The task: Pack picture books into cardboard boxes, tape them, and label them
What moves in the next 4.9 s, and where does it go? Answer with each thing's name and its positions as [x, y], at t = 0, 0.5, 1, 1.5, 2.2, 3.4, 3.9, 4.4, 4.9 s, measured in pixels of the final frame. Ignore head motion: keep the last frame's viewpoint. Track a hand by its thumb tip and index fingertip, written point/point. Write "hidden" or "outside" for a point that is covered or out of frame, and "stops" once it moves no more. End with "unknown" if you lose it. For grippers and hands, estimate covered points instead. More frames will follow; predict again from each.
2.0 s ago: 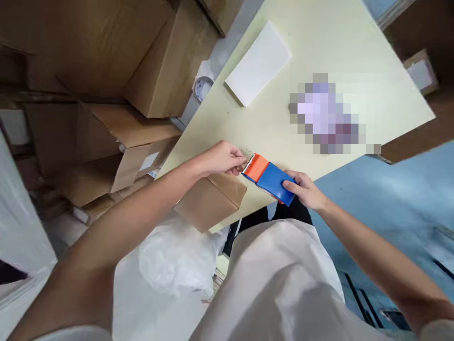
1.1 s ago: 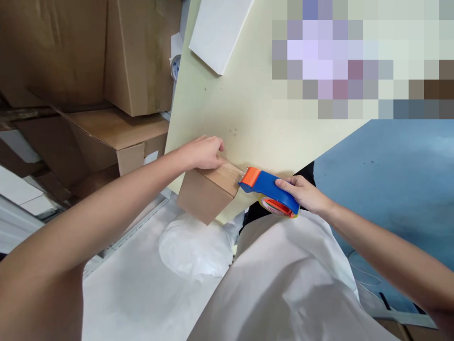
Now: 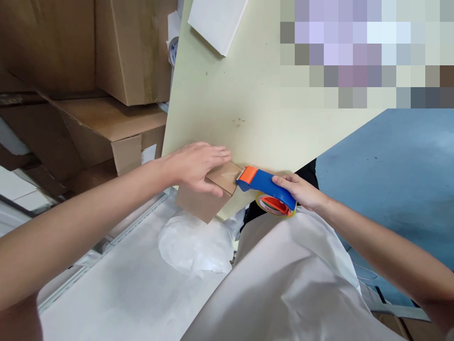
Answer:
blue and orange tape dispenser: [267, 189] [271, 192] [245, 142] [245, 172] [259, 165] [229, 152] [259, 182] [212, 131] [283, 167]
small brown cardboard box: [209, 189] [210, 188] [200, 181] [199, 190] [196, 188] [188, 197] [195, 197] [195, 188] [194, 185]
left hand: [222, 191]/[232, 166] [218, 188]/[228, 164] [210, 190]/[198, 142] [210, 186]/[176, 146] [198, 175]/[181, 151] [188, 172]/[169, 151] [180, 167]/[159, 153] [207, 180]/[185, 153] [206, 179]/[187, 151]
right hand: [272, 178]/[272, 193] [275, 172]/[266, 178] [242, 117]/[236, 134] [243, 151]/[238, 165] [245, 147]/[241, 159] [218, 135]/[218, 149] [254, 159]/[248, 167] [195, 110]/[200, 125] [272, 147]/[272, 158]

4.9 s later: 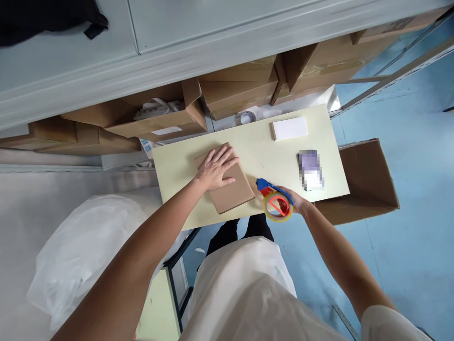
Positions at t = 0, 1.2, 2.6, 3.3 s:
blue and orange tape dispenser: [275, 201] [260, 183] hidden [297, 120]
small brown cardboard box: [224, 178] [210, 176] [212, 191] [212, 191]
left hand: [234, 180]/[238, 159] [226, 181]/[222, 160] [229, 201]/[231, 178] [217, 203]/[213, 186]
right hand: [275, 188]/[271, 194] [261, 170]/[256, 175] unknown

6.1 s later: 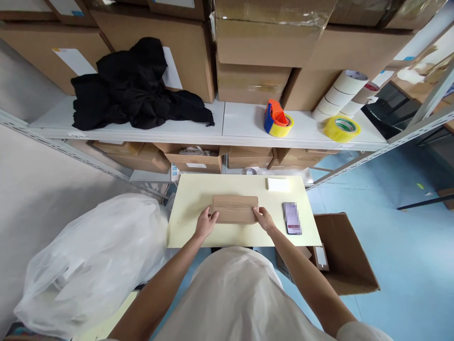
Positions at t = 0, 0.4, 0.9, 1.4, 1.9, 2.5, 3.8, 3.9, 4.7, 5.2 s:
white shipping label: [277, 184] [277, 184] [277, 184] [277, 184] [280, 184] [280, 180] [269, 172] [267, 174] stops
left hand: [217, 214]/[213, 207] [223, 217]/[219, 204] [229, 210]/[228, 199] [263, 193]/[262, 188] [269, 192]/[267, 189] [277, 186]/[273, 177] [265, 173]/[267, 171] unknown
right hand: [255, 209]/[255, 210] [255, 212]/[256, 205] [268, 203]/[268, 198] [279, 191]/[273, 185] [282, 193]/[277, 192] [279, 185]/[278, 186] [275, 185]/[275, 173] [276, 180]/[279, 167] [279, 175]/[276, 177] [282, 176]/[277, 169]

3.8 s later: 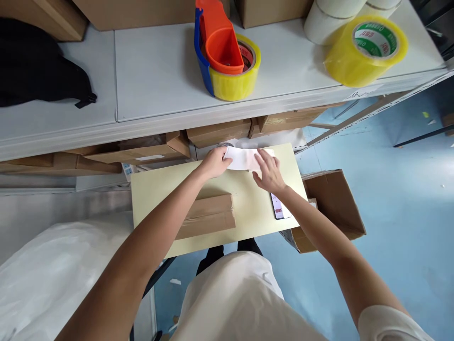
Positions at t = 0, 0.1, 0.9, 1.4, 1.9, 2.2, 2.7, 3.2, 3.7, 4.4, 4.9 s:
white shipping label: [239, 158] [237, 160] [235, 163] [233, 159] [233, 159] [233, 183] [185, 281] outside outside outside outside
right hand: [252, 173]/[249, 157] [252, 165]/[255, 145] [256, 157]/[253, 159] [262, 154]/[254, 145] [267, 153]/[260, 144] [257, 172]/[251, 162] [222, 263]/[225, 234] outside outside outside outside

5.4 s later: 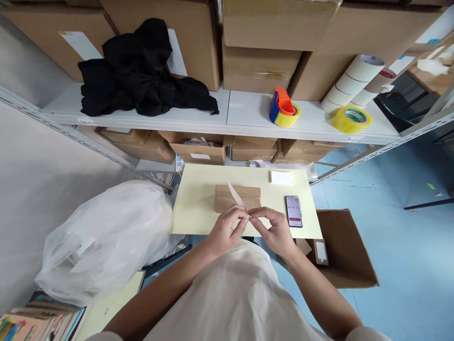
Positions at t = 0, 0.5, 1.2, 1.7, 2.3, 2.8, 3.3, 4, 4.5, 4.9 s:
white shipping label: [238, 199] [253, 212] [262, 198] [264, 199] [245, 198] [224, 210] [231, 221] [236, 208] [237, 201] [237, 199]
white label backing paper: hidden [236, 215] [223, 196] [199, 149] hidden hidden hidden hidden hidden hidden
left hand: [247, 220]/[249, 225] [226, 212]/[220, 220] [206, 190]/[202, 192] [195, 148]/[193, 149] [214, 172]/[217, 170] [215, 219]/[222, 212] [221, 220]/[223, 215] [225, 208]/[224, 211] [223, 198]/[222, 200] [224, 196]/[223, 196]
right hand: [252, 220]/[248, 218] [266, 207]/[267, 214] [280, 194]/[284, 201] [276, 194]/[277, 197] [258, 199]/[259, 204] [226, 227]/[226, 215] [248, 216]/[248, 218] [253, 206]/[251, 208] [250, 196]/[250, 198] [250, 197]/[253, 193]

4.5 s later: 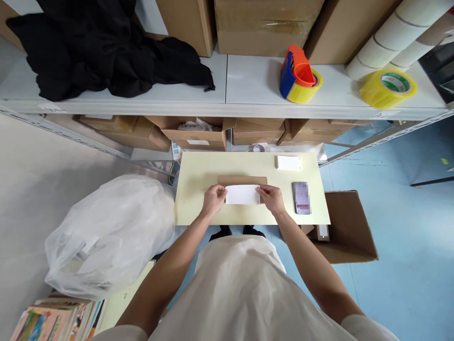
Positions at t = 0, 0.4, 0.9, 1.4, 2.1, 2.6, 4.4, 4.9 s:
small brown cardboard box: [243, 189] [243, 189] [243, 189] [243, 189] [243, 189] [243, 189] [275, 204] [328, 219]
white shipping label: [243, 194] [242, 192] [243, 189] [243, 188] [242, 189] [242, 189] [278, 205] [331, 220]
left hand: [227, 191]/[225, 192] [227, 188]/[227, 188] [228, 186]/[222, 179] [228, 186]/[223, 179] [237, 195]/[238, 184] [240, 216]/[242, 191] [257, 195]/[249, 184] unknown
right hand: [257, 188]/[256, 189] [257, 188]/[259, 183] [257, 185]/[259, 182] [257, 185]/[258, 180] [250, 193]/[250, 182] [239, 206]/[248, 186] [310, 222]/[305, 215] unknown

